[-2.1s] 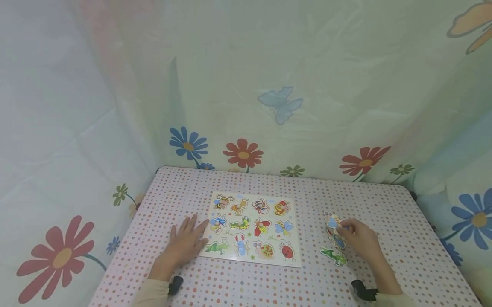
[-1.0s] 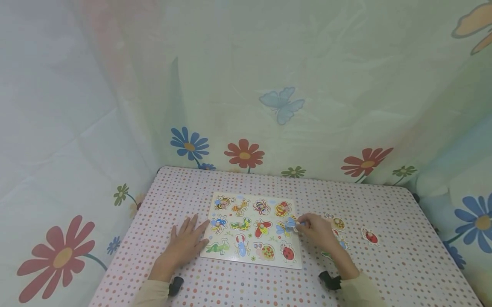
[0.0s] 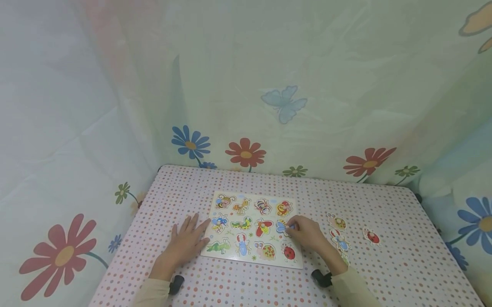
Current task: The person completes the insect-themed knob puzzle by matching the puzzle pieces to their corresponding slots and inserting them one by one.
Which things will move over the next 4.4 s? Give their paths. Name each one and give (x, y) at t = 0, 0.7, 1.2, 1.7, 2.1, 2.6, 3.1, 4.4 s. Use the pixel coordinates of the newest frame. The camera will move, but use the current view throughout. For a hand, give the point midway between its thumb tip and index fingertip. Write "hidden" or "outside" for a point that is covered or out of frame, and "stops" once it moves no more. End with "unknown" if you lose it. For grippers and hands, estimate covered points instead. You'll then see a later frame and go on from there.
green grasshopper puzzle piece: (344, 258) (344, 258) (344, 258) (344, 258) (344, 258) (344, 258) (344, 258) (330, 256)
right hand: (298, 228) (297, 228) (297, 229) (302, 226) (316, 225) (336, 231) (347, 246) (345, 255)

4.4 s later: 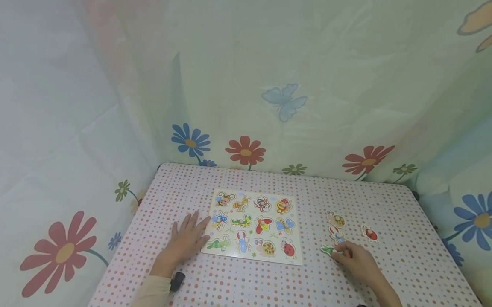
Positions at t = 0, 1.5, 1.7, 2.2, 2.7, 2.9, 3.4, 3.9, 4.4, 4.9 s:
green grasshopper puzzle piece: (331, 252) (283, 239) (275, 238) (255, 239) (229, 241) (220, 243) stops
right hand: (344, 251) (298, 238) (291, 238) (269, 239) (244, 240) (236, 242) (228, 244) (228, 244) (228, 243) (245, 235)

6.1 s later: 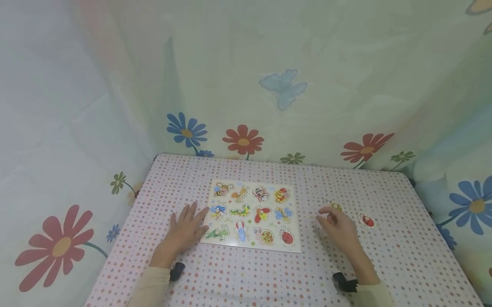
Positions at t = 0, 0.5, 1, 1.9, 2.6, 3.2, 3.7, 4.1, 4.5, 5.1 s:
blue and red stag beetle puzzle piece: (331, 218) (331, 218) (333, 224) (334, 223) (321, 224) (299, 220) (276, 219) (257, 221) (243, 227) (241, 231)
right hand: (329, 215) (349, 217) (346, 222) (344, 224) (333, 223) (312, 221) (288, 220) (267, 222) (255, 226) (250, 231)

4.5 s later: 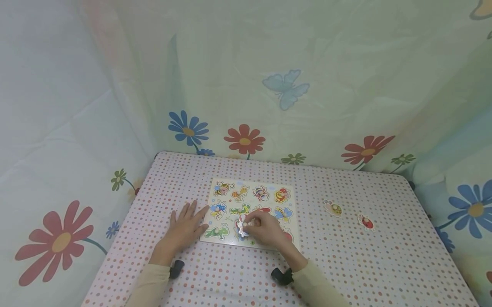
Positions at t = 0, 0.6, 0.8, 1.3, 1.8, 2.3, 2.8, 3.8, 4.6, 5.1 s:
right hand: (255, 226) (250, 230) (250, 230) (250, 231) (255, 224) (271, 215) (298, 206) (345, 201) (346, 208) (346, 208)

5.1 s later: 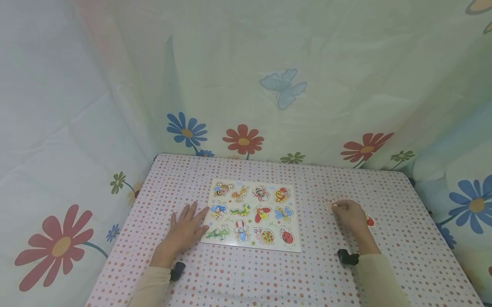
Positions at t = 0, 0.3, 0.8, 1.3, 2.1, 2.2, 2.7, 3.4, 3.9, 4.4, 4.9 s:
yellow snail puzzle piece: (333, 206) (332, 206) (321, 208) (305, 212) (276, 226) (273, 227) (262, 232) (263, 234) stops
right hand: (347, 207) (346, 206) (336, 207) (320, 211) (289, 225) (286, 227) (278, 233) (275, 236) (275, 236) (275, 235) (291, 224)

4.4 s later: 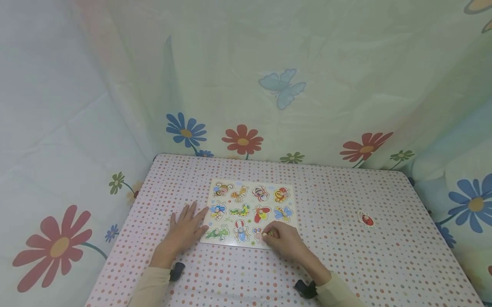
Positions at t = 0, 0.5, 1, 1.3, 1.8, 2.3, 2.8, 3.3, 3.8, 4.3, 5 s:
red ladybug puzzle piece: (367, 219) (367, 219) (367, 219) (367, 219) (367, 219) (366, 219) (365, 218) (357, 217) (336, 216) (313, 219) (291, 230)
right hand: (275, 234) (291, 223) (323, 210) (345, 206) (373, 211) (380, 217) (379, 218) (372, 216) (350, 214) (327, 219) (303, 229)

